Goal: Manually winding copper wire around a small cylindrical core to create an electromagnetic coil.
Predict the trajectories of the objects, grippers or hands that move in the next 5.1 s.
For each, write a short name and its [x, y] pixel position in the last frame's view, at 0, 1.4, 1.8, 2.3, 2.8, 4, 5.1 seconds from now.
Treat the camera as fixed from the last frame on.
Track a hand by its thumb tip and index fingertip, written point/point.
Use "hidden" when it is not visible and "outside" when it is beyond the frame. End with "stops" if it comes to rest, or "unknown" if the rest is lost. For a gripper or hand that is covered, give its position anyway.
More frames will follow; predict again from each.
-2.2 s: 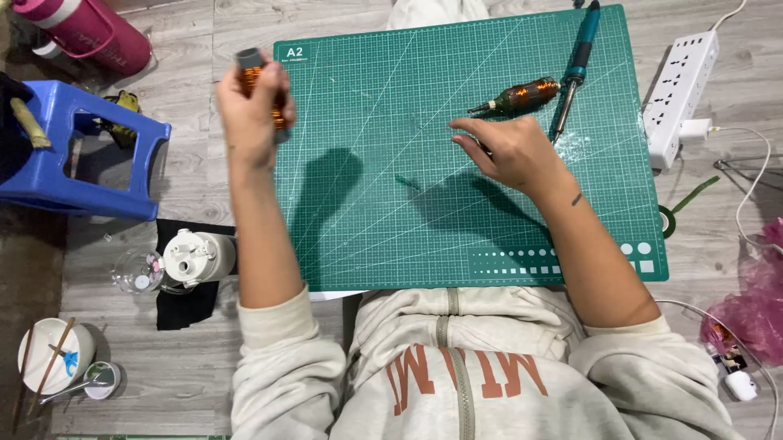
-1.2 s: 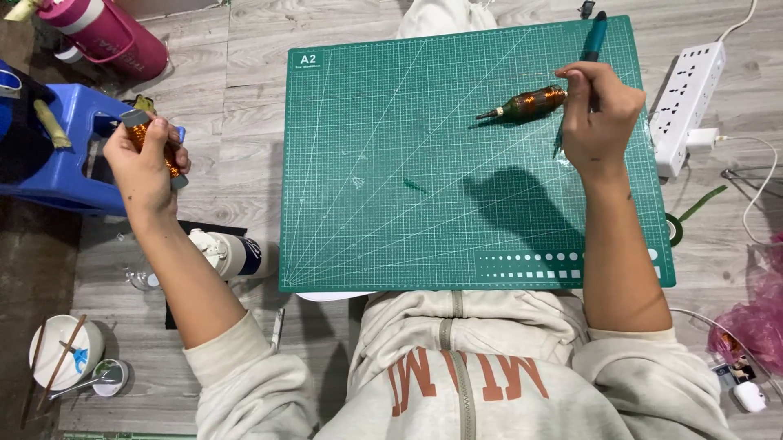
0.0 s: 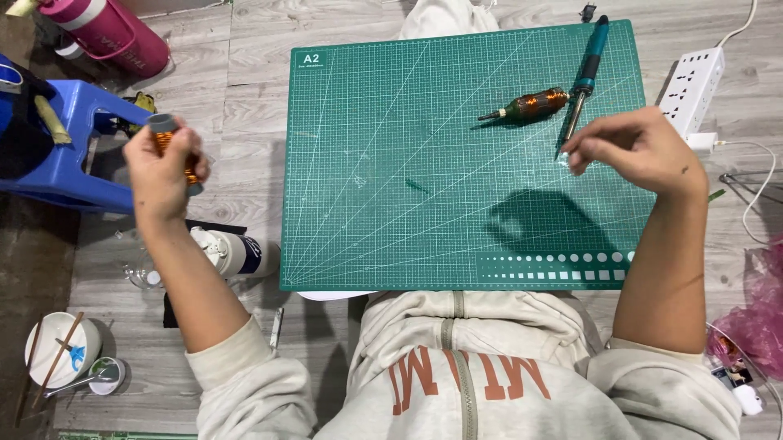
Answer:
grey tube wound with copper wire: [175, 154] [436, 164] [438, 155] [437, 172] [422, 152] [424, 127] [423, 132]
left hand: [192, 128]/[186, 126] [447, 180]/[446, 152] [448, 169]/[444, 140] [442, 188]/[446, 161] [429, 169]/[424, 141] [439, 133]/[444, 124] [444, 142]/[444, 141]
right hand: [582, 150]/[568, 147] [459, 154]/[459, 160] [466, 150]/[454, 157] [463, 145]/[455, 149] [450, 170]/[450, 182] [456, 140]/[450, 152] [458, 145]/[458, 145]

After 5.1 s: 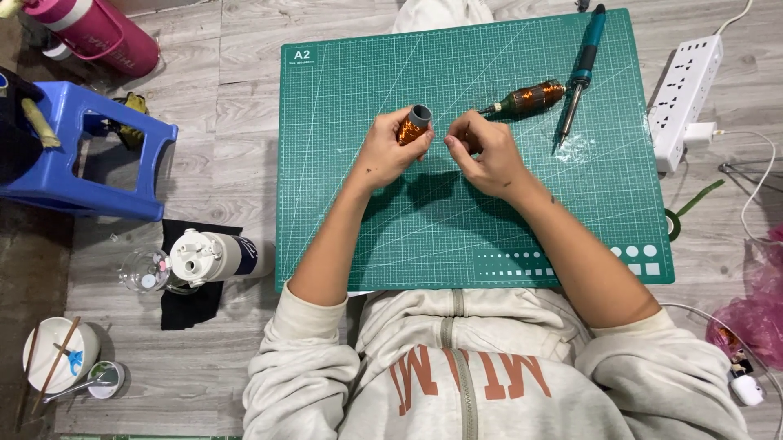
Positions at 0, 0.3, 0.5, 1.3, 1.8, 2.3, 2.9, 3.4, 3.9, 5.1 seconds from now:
grey tube wound with copper wire: [412, 126] [416, 127] [413, 125] [427, 141] [403, 124] [413, 130] [416, 130] [415, 129] [415, 127] [410, 125]
left hand: [434, 136]/[434, 135] [439, 136]/[439, 137] [435, 133]/[435, 134] [456, 149]/[443, 143] [426, 127]/[422, 130] [438, 133]/[427, 139] [439, 139]/[430, 140] [437, 140]/[432, 142] [436, 139]/[432, 139] [432, 136]/[430, 137]

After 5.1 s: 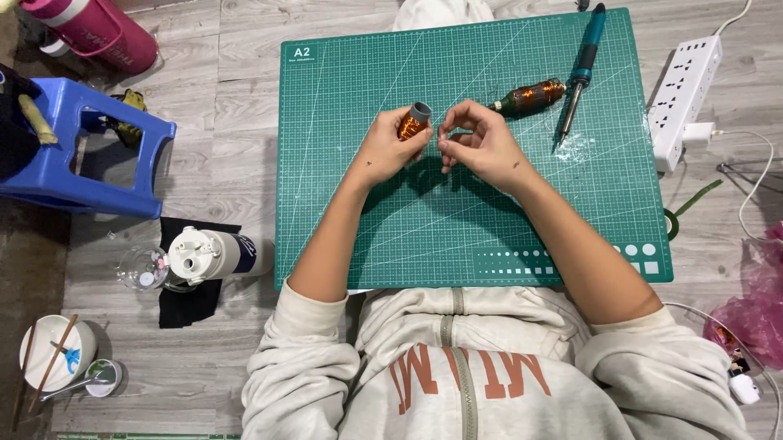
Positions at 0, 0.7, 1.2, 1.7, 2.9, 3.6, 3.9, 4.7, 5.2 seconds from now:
grey tube wound with copper wire: [411, 122] [383, 112] [405, 115] [415, 146] [439, 172] [433, 155] [418, 144] [459, 151] [454, 147]
left hand: [433, 134]/[431, 135] [398, 116]/[396, 118] [419, 128]/[421, 115] [423, 159]/[416, 134] [442, 189]/[446, 159] [444, 175]/[449, 135] [431, 160]/[435, 134] [475, 174]/[479, 141] [472, 170]/[473, 135]
right hand: [442, 144]/[443, 126] [446, 187]/[435, 124] [442, 140]/[428, 140] [448, 171]/[454, 180] [461, 134]/[453, 146] [460, 138]/[453, 151] [465, 133]/[455, 139] [586, 86]/[589, 79] [596, 59]/[594, 62]

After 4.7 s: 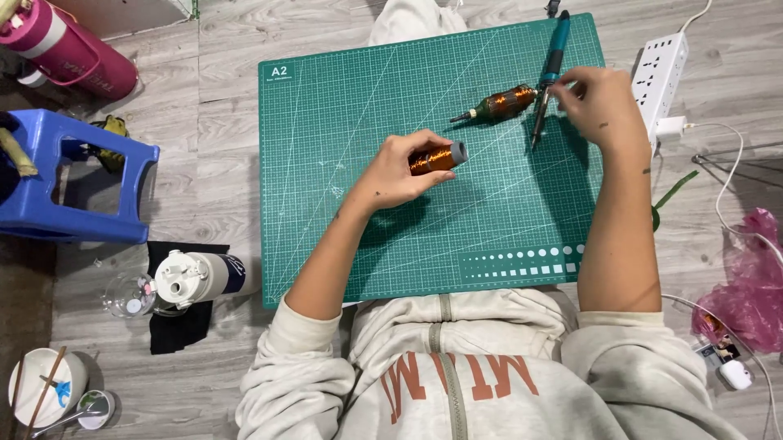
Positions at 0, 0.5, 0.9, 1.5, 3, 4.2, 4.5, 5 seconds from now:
grey tube wound with copper wire: [434, 159] [430, 155] [433, 162] [431, 175] outside [383, 139] [389, 154] [403, 177]
teal soldering iron: [549, 78] [549, 78] [547, 77] [583, 52] [592, 57] [547, 67] stops
left hand: [451, 179]/[454, 148] [449, 176]/[448, 143] [448, 182]/[449, 152] [441, 200]/[448, 169] outside [398, 151]/[396, 130] [398, 166]/[388, 141] [411, 191]/[407, 167]
right hand: [554, 90]/[557, 84] [561, 65]/[559, 67] [572, 74]/[564, 60] [595, 36]/[610, 12] [605, 63]/[614, 52] [414, 160]/[396, 152] [417, 169]/[422, 175] [422, 153]/[418, 168]

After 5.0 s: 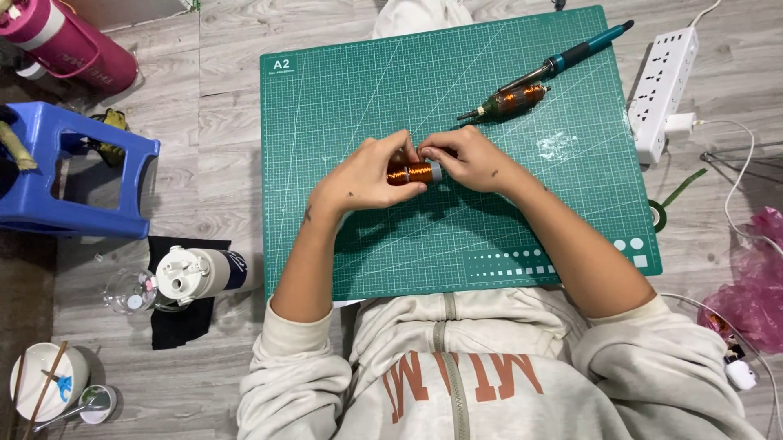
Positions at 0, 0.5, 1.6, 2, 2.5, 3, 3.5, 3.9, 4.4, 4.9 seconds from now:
grey tube wound with copper wire: [410, 174] [395, 154] [358, 113] [324, 101] [371, 120] [388, 132] [408, 165] [410, 164] [403, 152] [403, 150]
left hand: [418, 188]/[414, 163] [402, 162]/[393, 145] [358, 114]/[368, 102] [324, 95]/[333, 85] [370, 124]/[380, 116] [391, 141]/[396, 119] [416, 172]/[409, 154] [415, 171]/[422, 145] [406, 162]/[413, 146] [403, 156]/[409, 143]
right hand: [429, 149]/[425, 165] [425, 170]/[422, 181] [443, 129]/[417, 134] [429, 142]/[416, 154] [430, 159]/[411, 122] [422, 155]/[406, 146] [429, 151]/[422, 154] [435, 146]/[416, 149] [390, 384]/[369, 394] [421, 337]/[381, 352]

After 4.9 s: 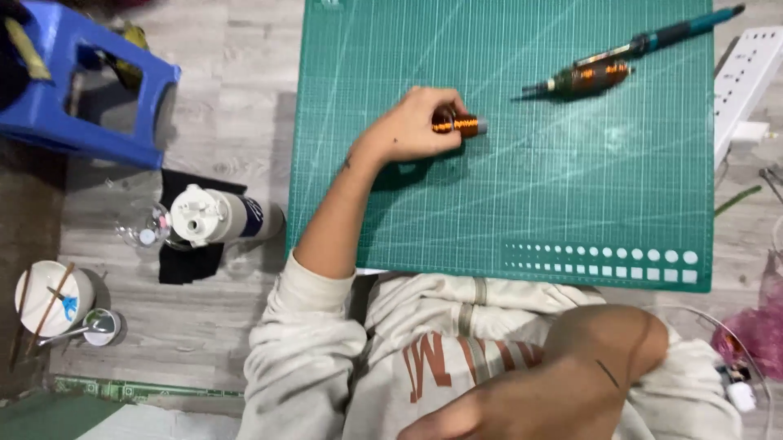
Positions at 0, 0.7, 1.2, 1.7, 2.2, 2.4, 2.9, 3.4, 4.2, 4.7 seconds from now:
grey tube wound with copper wire: [456, 126] [461, 131] [446, 114] [466, 155] [443, 119] [447, 128] [462, 148] [461, 153] [458, 152] [444, 123]
left hand: [456, 132]/[463, 119] [456, 143]/[468, 129] [445, 124]/[449, 94] [470, 165]/[468, 143] [449, 130]/[442, 108] [457, 141]/[447, 121] [466, 161]/[467, 137] [470, 163]/[462, 141] [466, 162]/[461, 141] [450, 132]/[445, 111]
right hand: [482, 341]/[438, 352] [519, 122]/[514, 37] [472, 145]/[466, 139] [491, 119]/[481, 123] [471, 145]/[463, 150] [468, 148]/[465, 150] [479, 143]/[467, 145] [487, 129]/[474, 136] [486, 130]/[473, 136] [469, 151]/[468, 157]

